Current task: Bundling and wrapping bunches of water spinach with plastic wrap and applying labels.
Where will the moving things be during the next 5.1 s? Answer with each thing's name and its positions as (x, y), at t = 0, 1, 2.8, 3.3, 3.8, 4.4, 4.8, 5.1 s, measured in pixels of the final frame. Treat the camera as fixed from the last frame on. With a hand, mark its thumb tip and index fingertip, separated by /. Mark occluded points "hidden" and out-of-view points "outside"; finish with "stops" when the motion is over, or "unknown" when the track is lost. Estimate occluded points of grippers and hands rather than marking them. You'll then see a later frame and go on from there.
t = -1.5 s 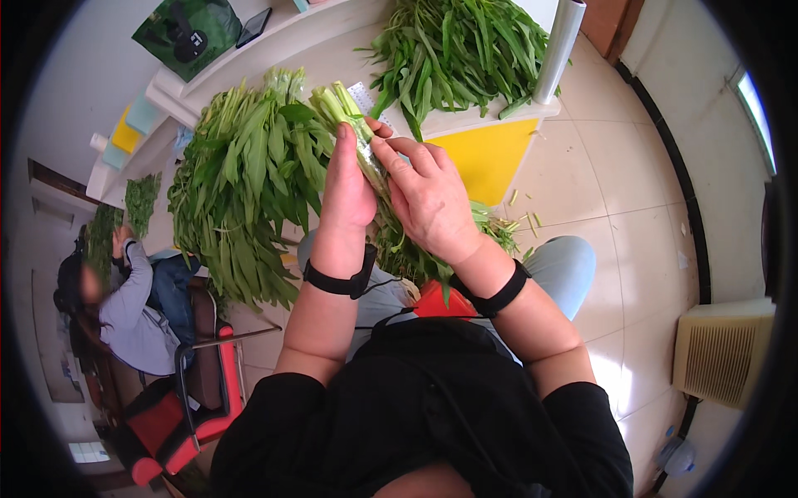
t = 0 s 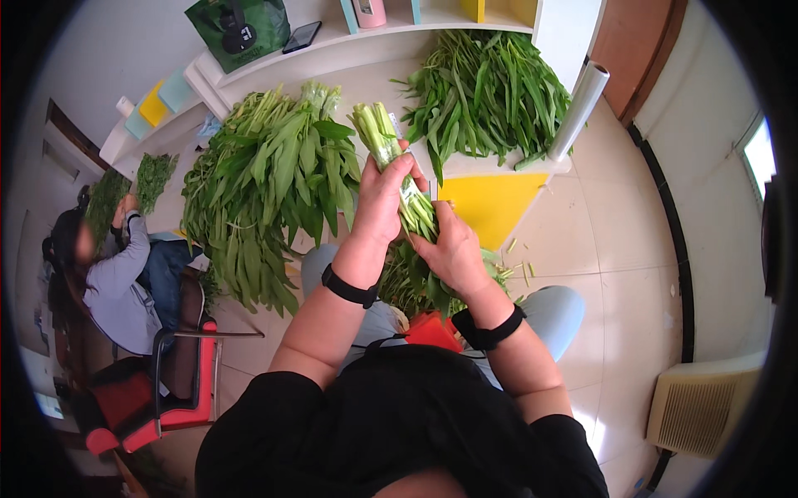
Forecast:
wrapped bunch of water spinach: (418, 212) (433, 171) (322, 147) stops
left hand: (407, 155)/(406, 146) (439, 254)/(419, 180) (280, 138)/(269, 125) (341, 119)/(342, 113) (406, 188)/(407, 162) (393, 184)/(392, 171) (391, 184)/(384, 167) (429, 167)/(413, 142)
right hand: (414, 236)/(433, 213) (430, 186)/(428, 171) (472, 234)/(461, 233) (482, 232)/(472, 232) (555, 185)/(550, 180) (565, 127)/(577, 125) (570, 129)/(582, 127) (572, 133)/(583, 130)

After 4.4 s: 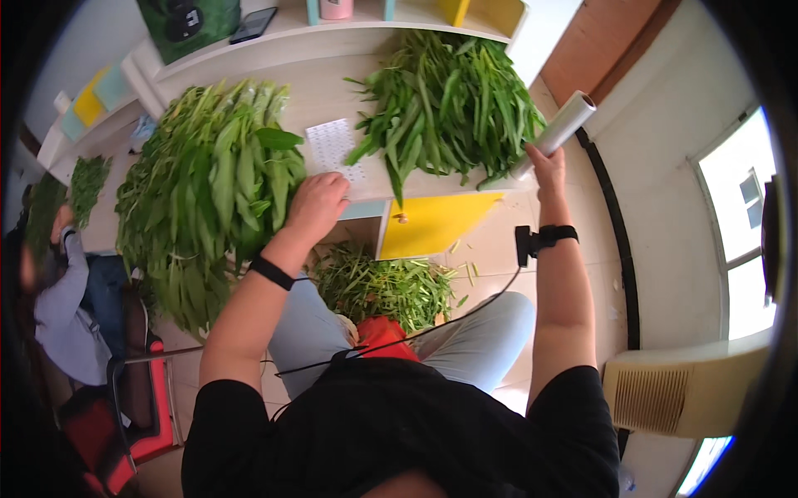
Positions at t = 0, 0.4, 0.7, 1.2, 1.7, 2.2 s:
roll of plastic wrap: (554, 134) (558, 138) (560, 138) (554, 137) (578, 150) (553, 136)
left hand: (343, 202)/(343, 187) (341, 202)/(334, 182) (383, 183)/(366, 155) (427, 168)/(411, 148) (479, 211)/(479, 202) (433, 270)/(437, 259)
right hand: (527, 142)/(539, 140) (533, 145)/(543, 143) (534, 149)/(545, 146) (528, 149)/(539, 144) (547, 161)/(555, 157) (523, 152)/(537, 143)

